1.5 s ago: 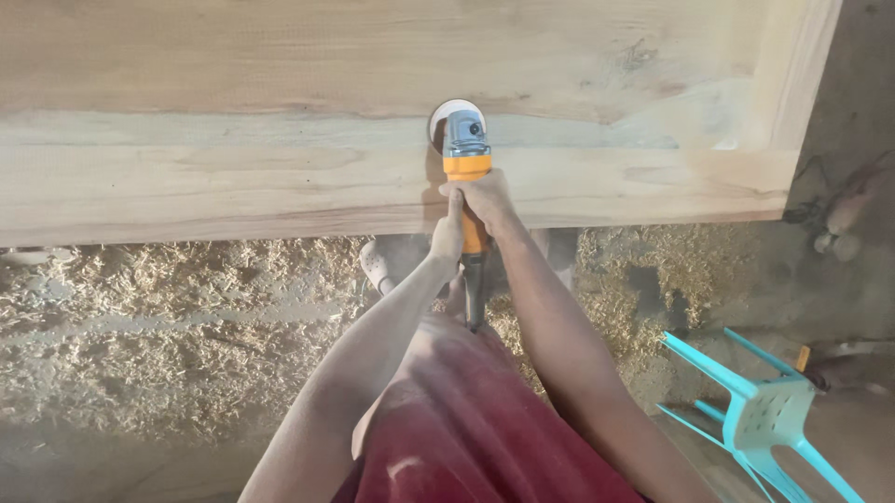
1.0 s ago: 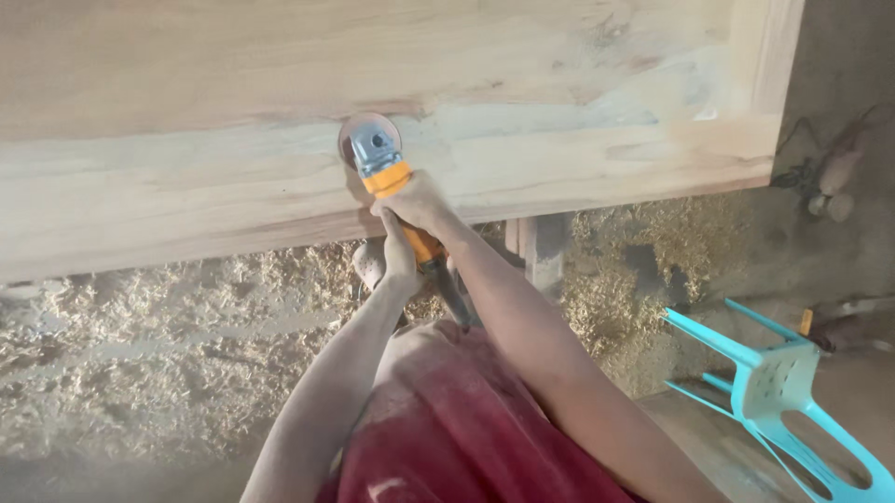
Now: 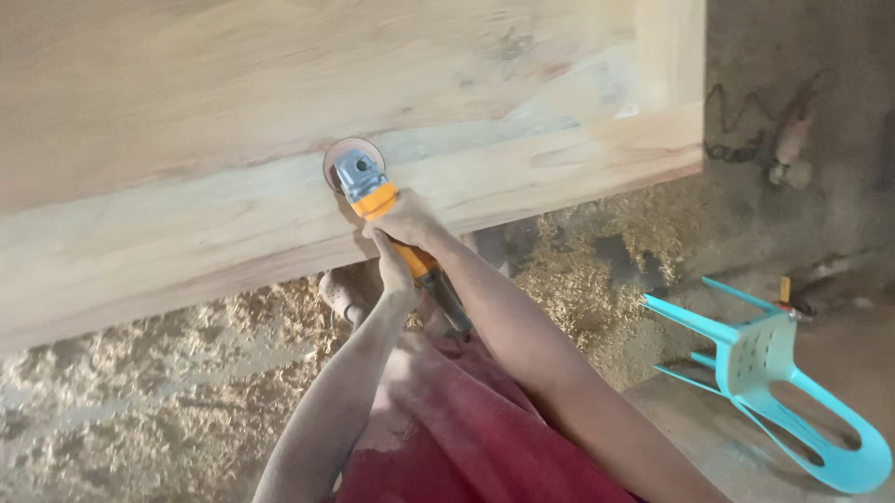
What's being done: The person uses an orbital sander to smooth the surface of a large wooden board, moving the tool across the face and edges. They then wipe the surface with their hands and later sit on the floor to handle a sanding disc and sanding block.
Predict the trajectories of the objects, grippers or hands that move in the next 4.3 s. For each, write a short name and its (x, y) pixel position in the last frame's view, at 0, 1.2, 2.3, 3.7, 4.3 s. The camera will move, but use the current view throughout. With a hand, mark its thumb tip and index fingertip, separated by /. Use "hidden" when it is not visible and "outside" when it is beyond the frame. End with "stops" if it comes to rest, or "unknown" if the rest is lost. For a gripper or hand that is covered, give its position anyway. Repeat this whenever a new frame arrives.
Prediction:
orange electric disc sander: (387, 218) (595, 177) (470, 196) (543, 148) (451, 157)
left hand: (372, 230)/(398, 225) (598, 170)/(591, 206) (454, 200)/(483, 218) (538, 146)/(549, 185) (440, 162)/(470, 192)
right hand: (366, 230)/(371, 218) (577, 173)/(582, 165) (445, 199)/(449, 189) (519, 145)/(524, 139) (426, 161)/(433, 154)

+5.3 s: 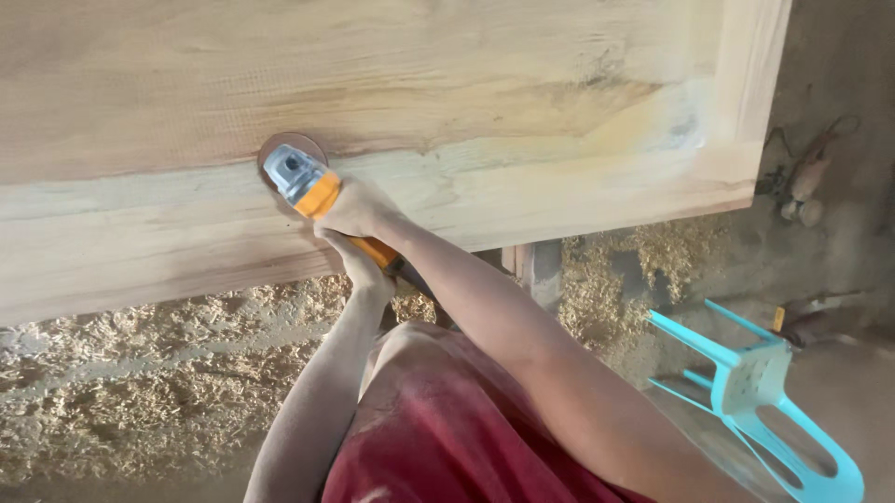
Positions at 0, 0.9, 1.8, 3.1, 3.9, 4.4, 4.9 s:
orange electric disc sander: (337, 212) (514, 204) (328, 202) (461, 236) (256, 247) (381, 240) (510, 243)
left hand: (321, 238)/(361, 219) (507, 200)/(518, 230) (300, 216)/(348, 208) (449, 238)/(468, 255) (239, 262)/(291, 247) (365, 244)/(400, 244) (504, 244)/(516, 269)
right hand: (319, 230)/(322, 214) (492, 202)/(497, 195) (281, 211)/(289, 196) (439, 239)/(445, 229) (215, 270)/(219, 249) (351, 249)/(355, 237) (491, 243)/(495, 232)

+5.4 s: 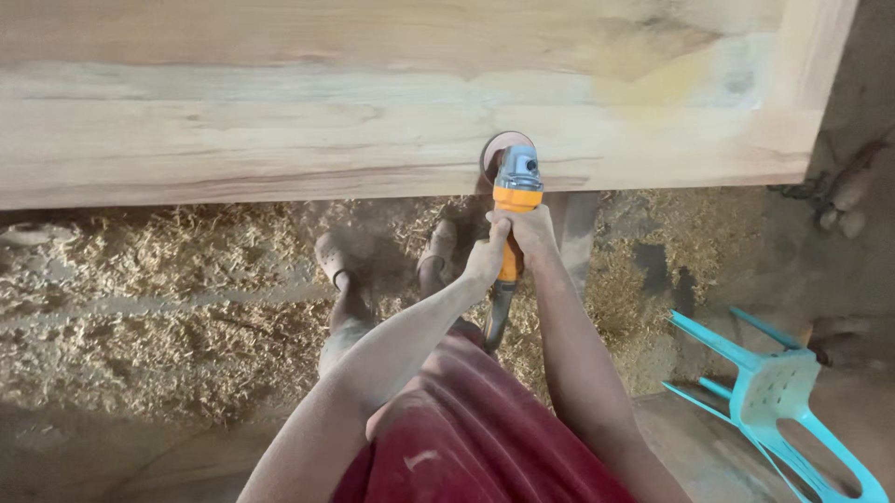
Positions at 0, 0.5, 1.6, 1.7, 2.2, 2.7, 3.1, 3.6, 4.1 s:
orange electric disc sander: (515, 218) (417, 208) (381, 230) (401, 232) (553, 236) (515, 230) (444, 224) (355, 217) (258, 220)
left hand: (506, 218)/(514, 248) (405, 210)/(433, 235) (365, 239)/(397, 239) (386, 241)/(412, 237) (548, 234)/(543, 264) (506, 230)/(518, 257) (434, 230)/(457, 250) (342, 219)/(382, 243) (236, 232)/(295, 236)
right hand: (492, 217)/(498, 210) (387, 208)/(396, 194) (357, 245)/(367, 231) (378, 243)/(385, 228) (535, 232)/(539, 227) (490, 226)/(496, 218) (415, 226)/(421, 215) (325, 223)/(332, 209) (222, 237)/(238, 217)

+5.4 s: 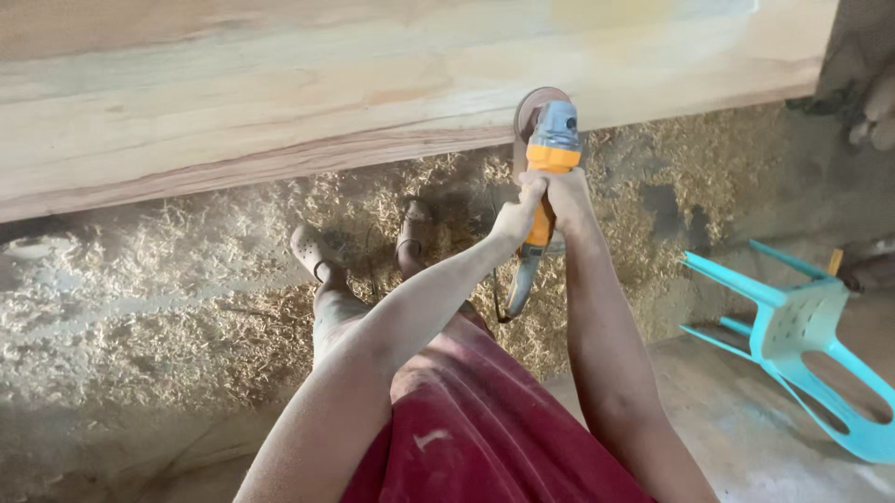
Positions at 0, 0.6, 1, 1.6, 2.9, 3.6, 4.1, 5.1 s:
orange electric disc sander: (547, 182) (431, 198) (362, 205) (250, 218) (464, 213) (395, 175) (250, 182) (223, 209)
left hand: (543, 178)/(533, 213) (430, 202)/(454, 228) (364, 208)/(393, 224) (249, 220)/(301, 224) (461, 212)/(478, 238) (388, 173)/(422, 205) (244, 184)/(306, 201) (232, 215)/(282, 208)
right hand: (524, 176)/(528, 167) (407, 197)/(415, 188) (333, 207)/(342, 197) (223, 225)/(231, 212) (441, 214)/(450, 200) (370, 175)/(377, 160) (220, 189)/(226, 176) (193, 221)/(205, 202)

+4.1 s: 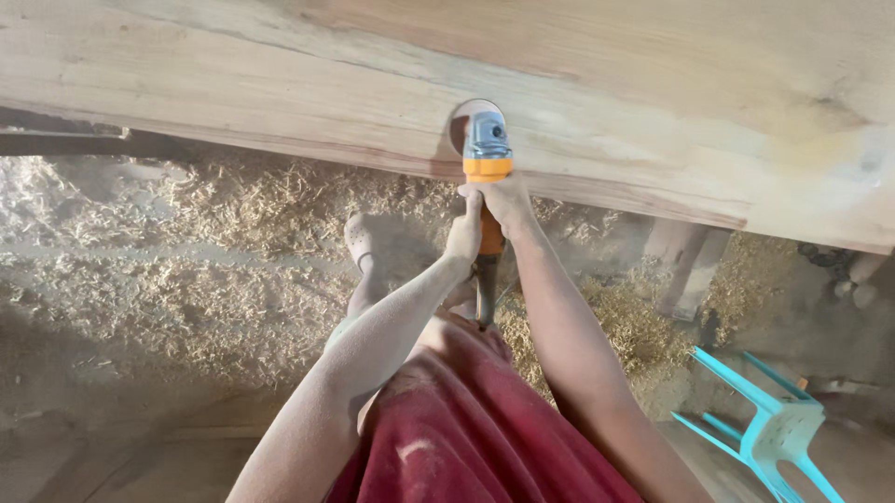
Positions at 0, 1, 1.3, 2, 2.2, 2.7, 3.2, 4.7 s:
orange electric disc sander: (488, 191) (459, 203) (534, 212) (739, 260) (741, 262) (773, 186) (672, 86) (741, 113)
left hand: (472, 190)/(494, 218) (433, 210)/(457, 215) (497, 213)/(511, 221) (650, 303)/(632, 302) (641, 305)/(625, 303) (609, 268)/(601, 261) (572, 167)/(557, 160) (686, 184)/(681, 146)
right hand: (464, 189)/(470, 180) (433, 208)/(439, 195) (493, 213)/(501, 202) (690, 229)/(692, 225) (691, 228)/(695, 223) (733, 169)/(708, 148) (734, 187)/(731, 194) (753, 183)/(797, 167)

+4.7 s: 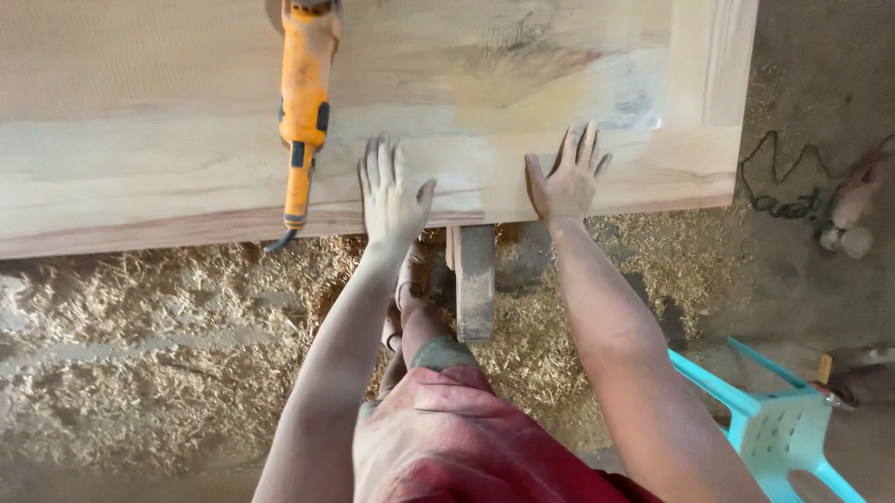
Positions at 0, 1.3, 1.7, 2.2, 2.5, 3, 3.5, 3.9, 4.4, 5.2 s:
left hand: (430, 179)/(394, 139) (421, 160)/(366, 125) (428, 164)/(371, 125) (462, 160)/(406, 134) (597, 169)/(565, 124) (474, 153)/(425, 130) (463, 166)/(433, 137) (471, 163)/(424, 135) (467, 170)/(426, 137) (462, 156)/(417, 133)
right hand: (528, 156)/(578, 124) (508, 157)/(550, 125) (598, 150)/(635, 108) (630, 140)/(671, 118) (630, 137)/(670, 113) (629, 135)/(668, 111) (629, 136)/(669, 110) (624, 139)/(669, 114) (610, 151)/(634, 120) (605, 146)/(626, 118)

